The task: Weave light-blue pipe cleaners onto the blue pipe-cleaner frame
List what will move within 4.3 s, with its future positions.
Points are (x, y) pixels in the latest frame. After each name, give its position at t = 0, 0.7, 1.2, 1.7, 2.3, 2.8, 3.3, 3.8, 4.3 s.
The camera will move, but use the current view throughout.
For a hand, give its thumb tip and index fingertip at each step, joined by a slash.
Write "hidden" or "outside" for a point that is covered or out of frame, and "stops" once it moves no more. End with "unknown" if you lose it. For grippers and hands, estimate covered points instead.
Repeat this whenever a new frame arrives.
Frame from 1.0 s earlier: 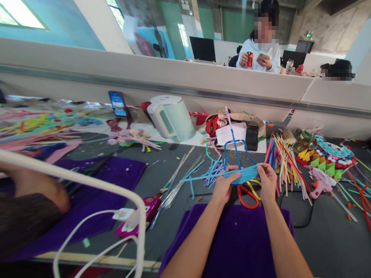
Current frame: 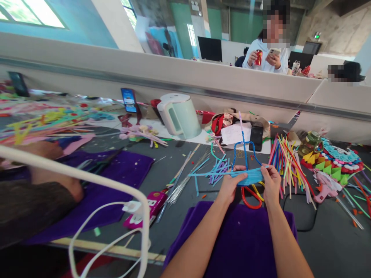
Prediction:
left hand: (248, 174)/(244, 169) (248, 175)/(244, 168) (247, 174)/(243, 168) (247, 174)/(243, 167) (248, 174)/(243, 166) (247, 172)/(236, 160) (246, 173)/(246, 172) (248, 179)/(251, 176) (247, 179)/(249, 175)
right hand: (263, 168)/(263, 168) (263, 168)/(263, 169) (263, 168)/(263, 169) (258, 170)/(258, 168) (263, 169)/(264, 169) (262, 169)/(265, 169) (261, 170)/(264, 170) (260, 173)/(260, 173) (250, 178)/(245, 178)

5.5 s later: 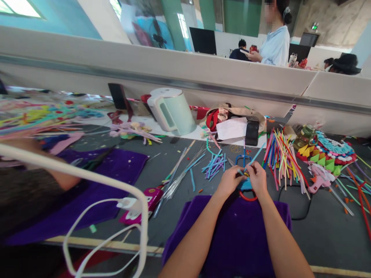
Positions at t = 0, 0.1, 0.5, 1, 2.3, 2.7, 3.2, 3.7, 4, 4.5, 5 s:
blue pipe-cleaner frame with light-blue weaving: (245, 175) (245, 175) (246, 175) (247, 173) (243, 166) (242, 165) (240, 166) (241, 166) (242, 165) (240, 165) (239, 166)
left hand: (246, 176)/(247, 175) (246, 176)/(248, 175) (250, 180)/(247, 175) (245, 168)/(245, 170) (236, 164)/(234, 166) (238, 163)/(236, 161) (239, 166)/(236, 165) stops
right hand: (249, 166)/(247, 169) (250, 166)/(249, 169) (254, 164)/(253, 169) (256, 164)/(253, 166) (258, 163)/(258, 165) (259, 163)/(258, 164) (258, 162)/(256, 163) (249, 164)/(253, 163) (250, 164)/(255, 163) (264, 161)/(275, 156) (244, 170)/(237, 164)

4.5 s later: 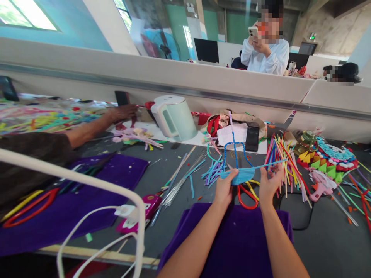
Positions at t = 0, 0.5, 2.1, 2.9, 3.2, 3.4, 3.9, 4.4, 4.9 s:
left hand: (239, 171)/(236, 171) (239, 173)/(238, 172) (239, 171)/(237, 170) (239, 170)/(238, 169) (233, 167)/(233, 167) (232, 168)/(233, 166) (231, 168)/(227, 166) (229, 168)/(227, 168) (232, 166)/(230, 169)
right hand: (264, 168)/(275, 163) (244, 177)/(237, 171) unknown

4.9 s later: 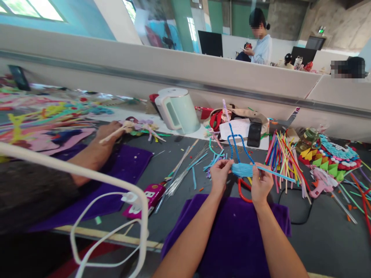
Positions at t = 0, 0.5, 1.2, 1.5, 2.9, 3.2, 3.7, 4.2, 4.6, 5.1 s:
blue pipe-cleaner frame with light-blue weaving: (241, 165) (248, 164) (250, 164) (249, 165) (228, 165) (228, 168) (237, 164) (249, 167) stops
left hand: (233, 160)/(232, 163) (236, 161)/(236, 163) (237, 162)/(238, 163) (236, 161)/(237, 163) (236, 163)/(234, 165) (235, 164)/(234, 161) (236, 164)/(235, 164) (238, 167)/(238, 163) (235, 170)/(235, 166) (234, 168)/(233, 165)
right hand: (256, 168)/(255, 167) (267, 163)/(267, 164) (268, 163)/(268, 166) (267, 163)/(267, 167) (238, 184)/(231, 183) (236, 185)/(230, 183) (255, 170)/(254, 169) (268, 163)/(269, 166) (264, 163)/(266, 168) (263, 164)/(265, 167)

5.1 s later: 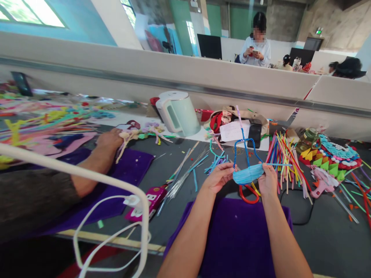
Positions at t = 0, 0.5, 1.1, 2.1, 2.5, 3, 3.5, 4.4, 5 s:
blue pipe-cleaner frame with light-blue weaving: (248, 169) (246, 169) (248, 166) (246, 165) (245, 166) (241, 167) (239, 167) (240, 167) (243, 166)
left hand: (235, 170)/(234, 166) (233, 167)/(233, 162) (240, 166)/(241, 163) (237, 164)/(238, 162) (232, 162)/(230, 158) (238, 166)/(238, 161) (239, 166)/(237, 166) (240, 167)/(238, 163) (240, 167)/(240, 162)
right hand: (264, 164)/(266, 168) (262, 165)/(264, 168) (264, 164)/(266, 167) (263, 163)/(264, 164) (262, 164)/(262, 163) (255, 165)/(256, 167) (256, 166)/(260, 167) (256, 166)/(256, 166) (261, 165)/(260, 164)

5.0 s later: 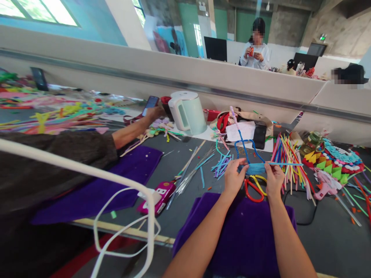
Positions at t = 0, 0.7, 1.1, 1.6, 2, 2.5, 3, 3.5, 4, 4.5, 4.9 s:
left hand: (247, 166)/(246, 161) (245, 164)/(236, 155) (248, 167)/(249, 161) (247, 165)/(246, 162) (246, 164)/(245, 160) (246, 165)/(245, 159) (246, 165)/(245, 160) (245, 164)/(244, 161) (244, 164)/(242, 161) stops
right hand: (267, 164)/(266, 164) (269, 164)/(270, 163) (270, 164)/(270, 164) (265, 165)/(266, 165) (264, 165)/(265, 165) (264, 165)/(265, 165) (264, 165)/(265, 165) (262, 165)/(263, 166) (262, 166)/(262, 167) (260, 168)/(260, 167) (260, 168)/(260, 168)

